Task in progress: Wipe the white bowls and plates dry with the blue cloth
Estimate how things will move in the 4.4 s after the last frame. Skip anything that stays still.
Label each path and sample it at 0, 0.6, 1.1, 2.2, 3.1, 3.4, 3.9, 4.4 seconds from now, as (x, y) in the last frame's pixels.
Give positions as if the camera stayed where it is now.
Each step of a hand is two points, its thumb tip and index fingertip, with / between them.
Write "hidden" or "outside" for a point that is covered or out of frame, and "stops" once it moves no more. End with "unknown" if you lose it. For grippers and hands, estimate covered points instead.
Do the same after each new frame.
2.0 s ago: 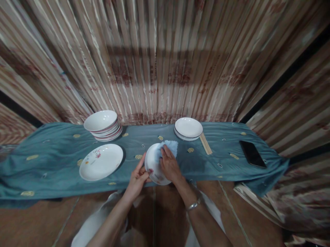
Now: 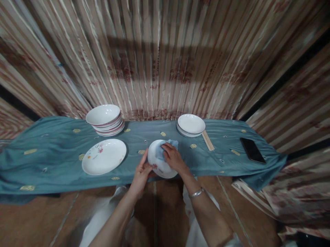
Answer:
light blue cloth: (166, 149) (164, 169) (152, 162) (170, 171) (156, 155) (158, 147) (170, 149) (163, 166)
left hand: (156, 164)/(147, 150) (153, 161)/(147, 150) (148, 158)/(149, 149) (153, 164)/(145, 150) (153, 164)/(146, 149) (156, 165)/(149, 150) (154, 164)/(143, 150) (152, 163)/(142, 149)
right hand: (164, 152)/(160, 147) (165, 166)/(166, 171) (151, 160)/(148, 159) (173, 171)/(169, 171) (155, 167)/(148, 155) (157, 159)/(153, 143) (169, 157)/(167, 145) (163, 169)/(161, 172)

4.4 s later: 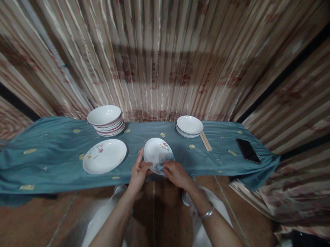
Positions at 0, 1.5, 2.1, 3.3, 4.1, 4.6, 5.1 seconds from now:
light blue cloth: (162, 165) (159, 168) (164, 155) hidden (169, 137) (168, 134) (160, 142)
left hand: (153, 162)/(142, 149) (155, 163)/(145, 149) (155, 163)/(146, 147) (144, 149)/(143, 145) (145, 145)/(150, 148) (154, 150)/(158, 154) (155, 152)/(158, 158)
right hand: (163, 169)/(161, 171) (165, 171)/(158, 166) (160, 159)/(157, 150) (181, 152)/(176, 151) (168, 142)/(166, 137) (168, 135)/(164, 132) (156, 152)/(153, 140)

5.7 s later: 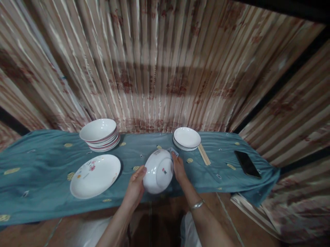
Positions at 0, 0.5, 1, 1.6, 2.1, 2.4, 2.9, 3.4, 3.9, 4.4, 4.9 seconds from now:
white floral bowl: (158, 171) (162, 164) (156, 163) (149, 162) (156, 163) (158, 163) (157, 164) (149, 164) (145, 163) (152, 162) (159, 158)
light blue cloth: (173, 152) (170, 147) (153, 158) (162, 161) (159, 154) (167, 147) (166, 148) (167, 156) (158, 171) (153, 168) (156, 158)
left hand: (148, 168)/(151, 168) (154, 157)/(158, 158) unknown
right hand: (172, 151)/(168, 156) (170, 148)/(166, 146) (148, 173)/(145, 158) (158, 170)/(158, 159) (151, 168)/(152, 151) (166, 153)/(165, 142) (166, 150)/(161, 145) (165, 155)/(160, 158) (151, 183)/(157, 166) (149, 184)/(142, 170) (152, 173)/(149, 158)

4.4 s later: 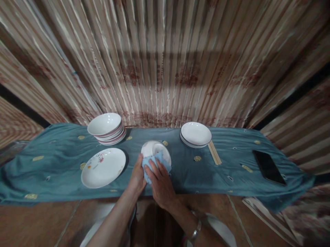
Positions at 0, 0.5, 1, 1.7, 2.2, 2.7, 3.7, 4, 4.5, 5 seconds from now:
white floral bowl: (156, 158) (162, 155) (162, 157) (160, 158) (160, 159) (161, 159) (164, 159) (164, 160) (161, 159) (159, 160)
light blue cloth: (156, 165) (159, 155) (163, 160) (172, 154) (164, 165) (171, 155) (171, 156) (175, 152) (177, 163) (169, 176)
left hand: (142, 156)/(149, 153) (149, 151)/(155, 152) (153, 151)/(152, 146) (152, 151)/(152, 147) (151, 151)/(151, 147) (154, 152)/(153, 148) (157, 155)/(158, 149) (157, 155)/(157, 149) (152, 152)/(152, 148) (148, 153)/(149, 149)
right hand: (151, 180)/(144, 167) (155, 170)/(151, 154) (158, 172)/(159, 155) (170, 163)/(172, 150) (157, 178)/(160, 160) (166, 162)/(167, 149) (168, 164)/(166, 151) (176, 155)/(176, 146) (178, 163)/(175, 158) (169, 181)/(167, 170)

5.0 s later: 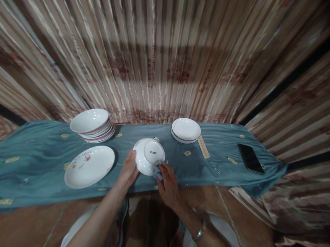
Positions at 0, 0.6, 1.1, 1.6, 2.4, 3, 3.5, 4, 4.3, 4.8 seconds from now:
white floral bowl: (149, 156) (156, 153) (158, 156) (160, 158) (149, 155) (144, 152) (148, 152) (155, 152) (159, 153) (167, 158)
light blue cloth: (158, 172) (152, 160) (159, 150) (172, 141) (165, 150) (148, 169) (146, 163) (155, 154) (162, 148) (184, 149)
left hand: (137, 150)/(139, 146) (146, 151)/(146, 146) (151, 155)/(153, 147) (153, 157)/(156, 151) (139, 150)/(140, 146) (133, 150)/(135, 145) (139, 149)/(143, 151) unknown
right hand: (159, 176)/(157, 165) (149, 173)/(144, 159) (154, 161)/(153, 146) (171, 142)/(167, 136) (165, 152)/(164, 147) (145, 180)/(150, 163) (146, 177)/(139, 162) (150, 167)/(147, 151) (161, 158)/(161, 142) (182, 149)/(179, 148)

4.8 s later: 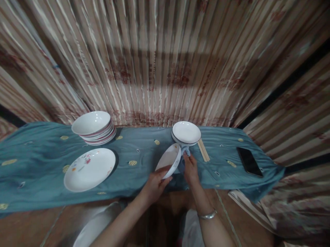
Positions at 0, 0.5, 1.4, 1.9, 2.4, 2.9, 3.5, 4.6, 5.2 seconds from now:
white floral bowl: (169, 161) (165, 168) (163, 168) (165, 168) (166, 168) (165, 168) (166, 167) (167, 166) (157, 154)
light blue cloth: (185, 152) (179, 153) (173, 160) (159, 154) (154, 175) (175, 171) (166, 150) (175, 158) (172, 169)
left hand: (172, 177)/(176, 170) (163, 186)/(172, 185) (151, 171)/(148, 162) (152, 170)/(153, 162) (151, 177)/(153, 162) (152, 176)/(152, 162) (153, 172)/(152, 159) (155, 170)/(151, 157) (152, 166)/(150, 157)
right hand: (184, 152)/(179, 151) (180, 157)/(177, 149) (171, 166)/(169, 158) (155, 161)/(156, 154) (155, 179)/(150, 178) (176, 173)/(175, 174) (167, 158)/(164, 150) (177, 153)/(176, 153) (171, 163)/(175, 166)

